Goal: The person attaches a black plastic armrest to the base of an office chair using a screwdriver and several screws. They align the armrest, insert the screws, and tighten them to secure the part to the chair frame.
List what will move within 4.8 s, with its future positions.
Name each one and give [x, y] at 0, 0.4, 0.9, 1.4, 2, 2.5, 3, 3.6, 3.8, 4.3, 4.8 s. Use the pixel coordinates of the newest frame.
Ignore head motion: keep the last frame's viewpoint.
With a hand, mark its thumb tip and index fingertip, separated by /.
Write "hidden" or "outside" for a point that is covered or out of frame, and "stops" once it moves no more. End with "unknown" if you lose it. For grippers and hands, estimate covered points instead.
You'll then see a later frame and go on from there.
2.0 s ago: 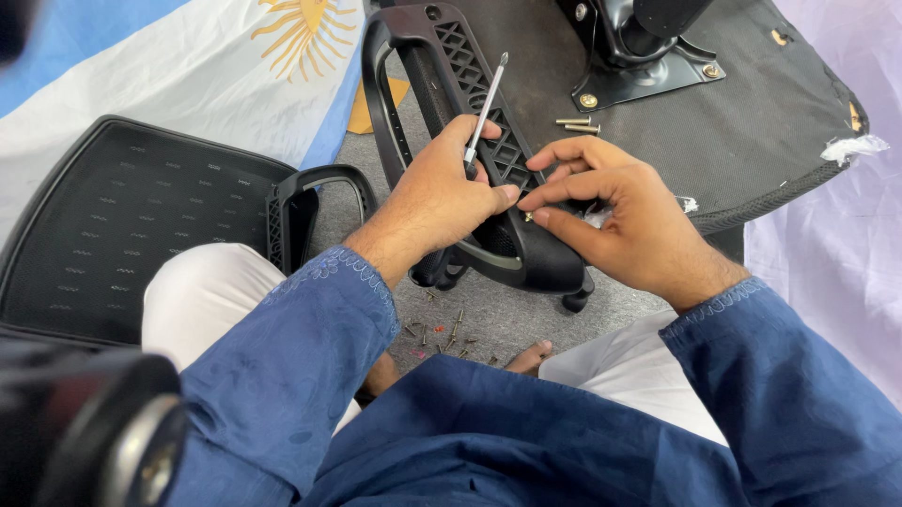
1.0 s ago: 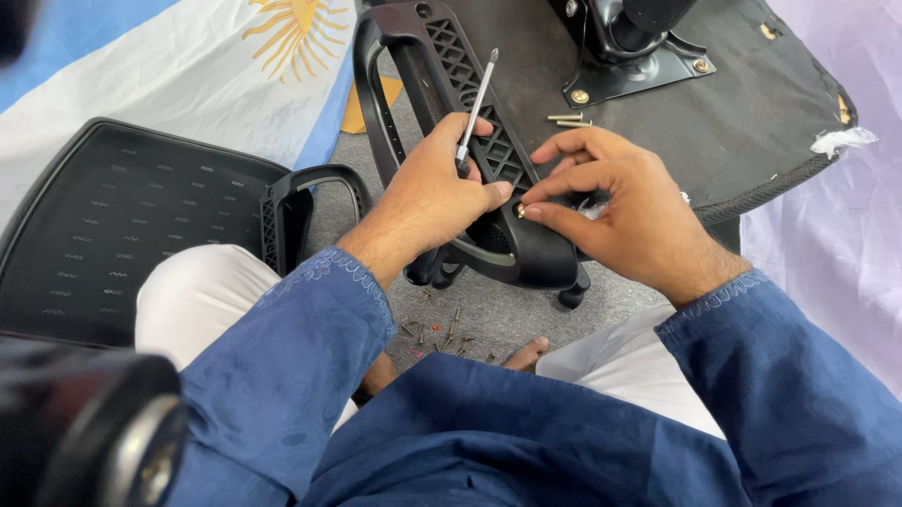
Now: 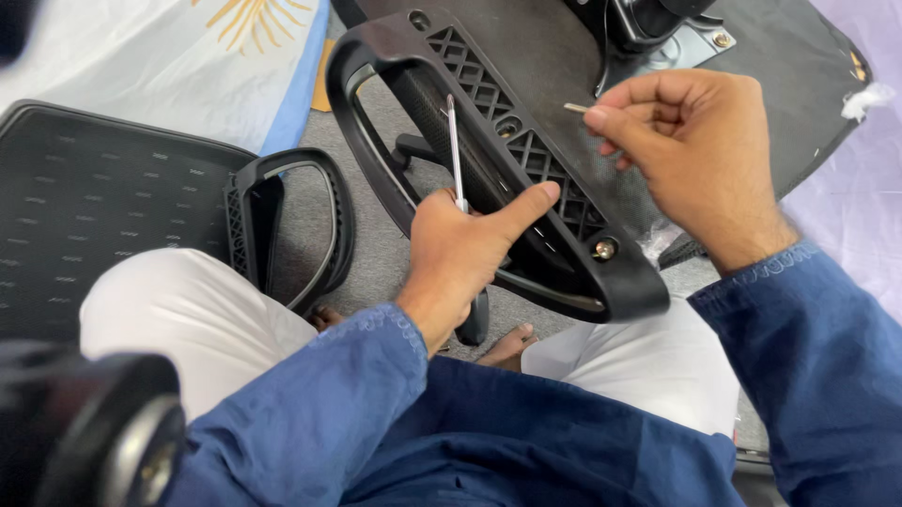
black plastic armrest: [500, 155] [519, 159] [533, 166] [535, 165] [534, 169] [534, 171] [533, 171] [535, 174] stops
screwdriver with black handle: [461, 200] [458, 172] [496, 144] [501, 149] [505, 138] [505, 144] [504, 145] [505, 143] [506, 143] [508, 144] [512, 152]
metal screw: [579, 108] [572, 108] [558, 110] [562, 123] [551, 142] [551, 145] [547, 147] [549, 148] [549, 149] stops
left hand: [549, 191]/[526, 208] [529, 189]/[470, 136] [579, 230]/[456, 87] [584, 229]/[460, 99] [583, 233]/[485, 86] [589, 233]/[491, 87] [587, 232]/[488, 89] [586, 234]/[489, 91] [587, 234]/[489, 92] [589, 236]/[489, 92] [586, 240]/[508, 104]
right hand: [599, 115]/[601, 110] [595, 109]/[595, 91] [583, 101]/[580, 95] [582, 110]/[580, 97] [560, 150]/[555, 127] [563, 148]/[557, 127] [566, 150]/[546, 132] [561, 143]/[557, 130] [559, 151]/[544, 133] [552, 145]/[561, 133] [562, 153]/[554, 136]

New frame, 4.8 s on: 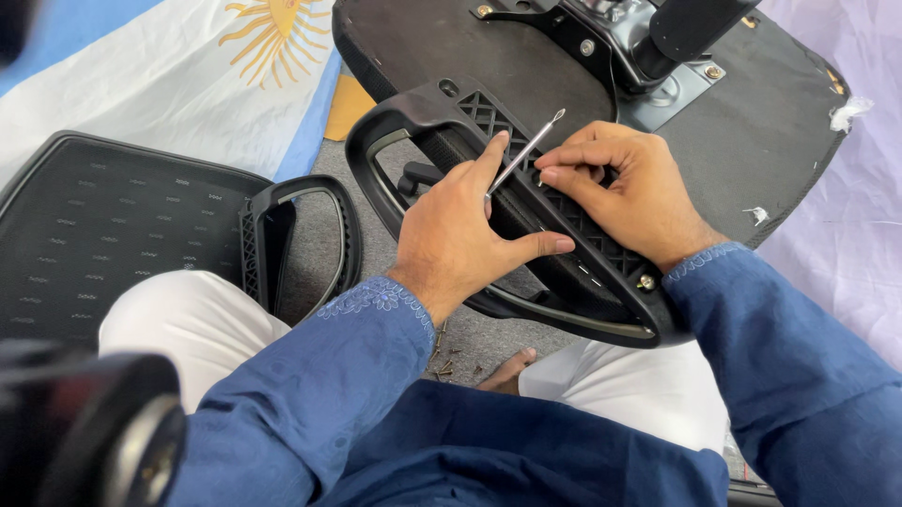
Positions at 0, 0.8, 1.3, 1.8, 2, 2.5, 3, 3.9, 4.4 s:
right hand: [550, 176]/[542, 161] [540, 176]/[554, 166] [544, 218]/[562, 172] [547, 217]/[566, 172] [548, 217]/[569, 172] [552, 184]/[547, 147] [548, 181]/[554, 156] [549, 168]/[539, 163] [551, 182]/[543, 171]

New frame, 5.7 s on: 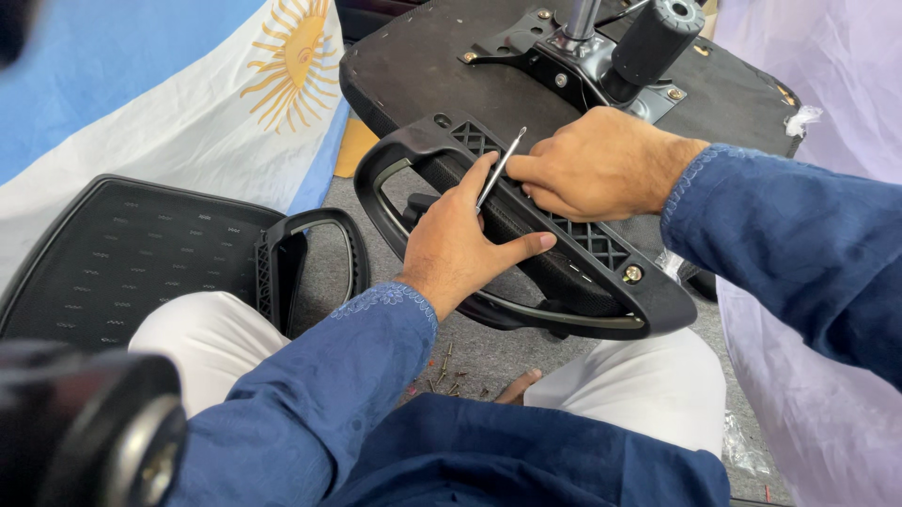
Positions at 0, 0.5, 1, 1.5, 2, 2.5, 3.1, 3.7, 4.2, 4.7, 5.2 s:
right hand: [533, 191]/[534, 172] [532, 192]/[541, 175] [518, 190]/[556, 181] [533, 183]/[544, 170] [538, 181]/[549, 169] [528, 185]/[567, 182] [541, 192]/[536, 173] [540, 183]/[554, 168] [522, 192]/[538, 174] stops

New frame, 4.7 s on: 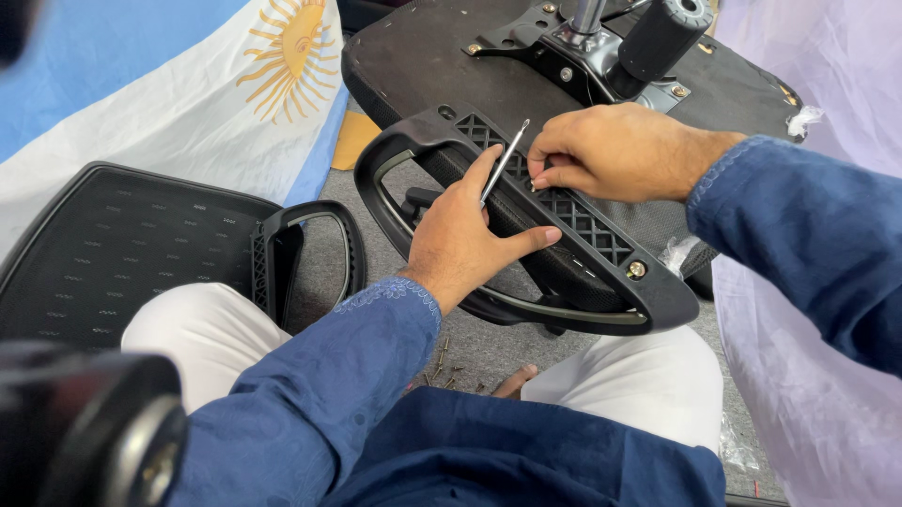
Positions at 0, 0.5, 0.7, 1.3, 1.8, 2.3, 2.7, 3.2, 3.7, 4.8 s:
black plastic armrest: [519, 206] [519, 209] [517, 208] [517, 206] [534, 211] [530, 202] [520, 202] [536, 240] [561, 252] [562, 257]
screwdriver with black handle: [490, 184] [491, 187] [490, 186] [490, 186] [515, 192] [350, 113] [351, 132] [351, 169] [395, 168] [445, 188]
metal screw: hidden hidden hidden [603, 167] [607, 168] [535, 103] [513, 138] [527, 178] [527, 177] [495, 187]
black office chair seat: [598, 100] [598, 100] [598, 100] [598, 100] [606, 107] [611, 98] [606, 123] [609, 151] stops
left hand: [559, 243]/[498, 148] [557, 246]/[494, 151] [557, 247]/[493, 149] [556, 242]/[491, 150] [572, 256]/[512, 160] [421, 104]/[374, 150] [419, 122]/[385, 149] [418, 165]/[373, 199] [445, 187]/[404, 200] [480, 257]/[460, 213]
right hand: [541, 189]/[545, 177] [540, 190]/[540, 178] [544, 186]/[548, 182] [601, 142]/[605, 148] [619, 171]/[619, 166] [531, 112]/[531, 113] [517, 148]/[518, 147] [529, 186]/[523, 187] [537, 185]/[521, 177] [499, 199]/[492, 178]

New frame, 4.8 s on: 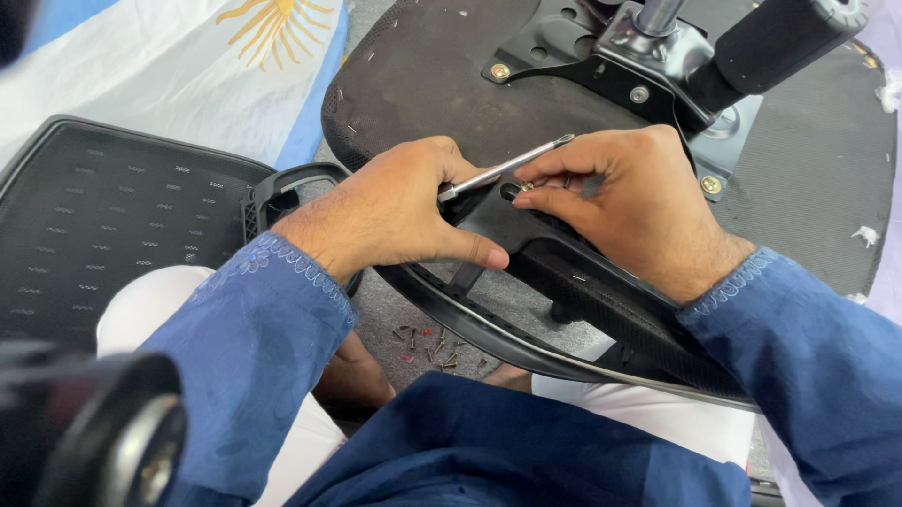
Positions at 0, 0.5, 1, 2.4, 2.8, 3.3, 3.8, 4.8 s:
metal screw: [524, 187] [507, 197] [515, 195] hidden hidden hidden hidden [515, 199]
left hand: [502, 272]/[481, 213] [493, 274]/[471, 217] [496, 266]/[485, 216] [503, 260]/[506, 181] [505, 247]/[511, 184] [508, 248]/[512, 187] stops
right hand: [528, 203]/[521, 177] [517, 209]/[502, 190] [526, 202]/[509, 186] [518, 208]/[514, 189] [521, 208]/[509, 186] [518, 207]/[513, 187] [515, 216]/[511, 182] [518, 212]/[502, 188]

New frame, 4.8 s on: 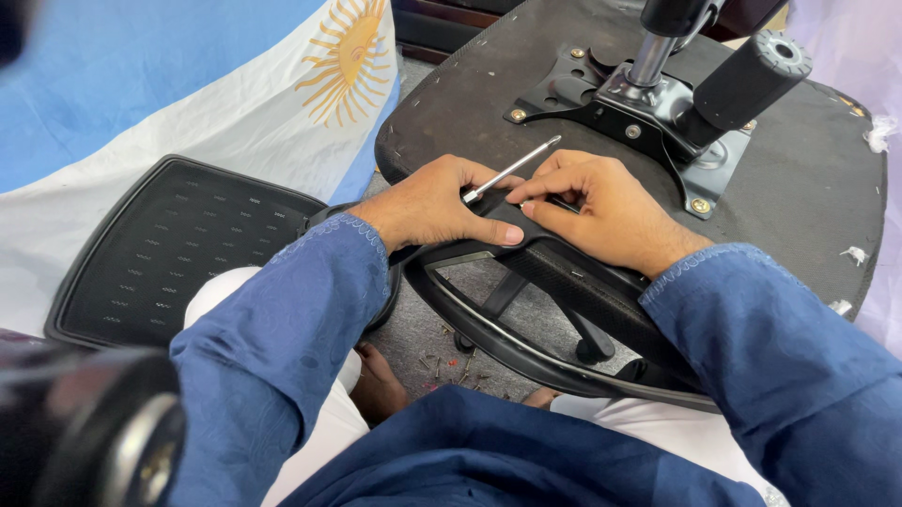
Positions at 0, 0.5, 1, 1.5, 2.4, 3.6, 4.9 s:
left hand: [515, 244]/[522, 205] [519, 243]/[519, 187] [516, 242]/[517, 185] [516, 242]/[516, 186] stops
right hand: [525, 214]/[512, 195] [530, 212]/[529, 198] [526, 214]/[537, 199] [529, 210]/[535, 191] [528, 188]/[537, 188] [514, 199]/[514, 191] [525, 203]/[520, 192]

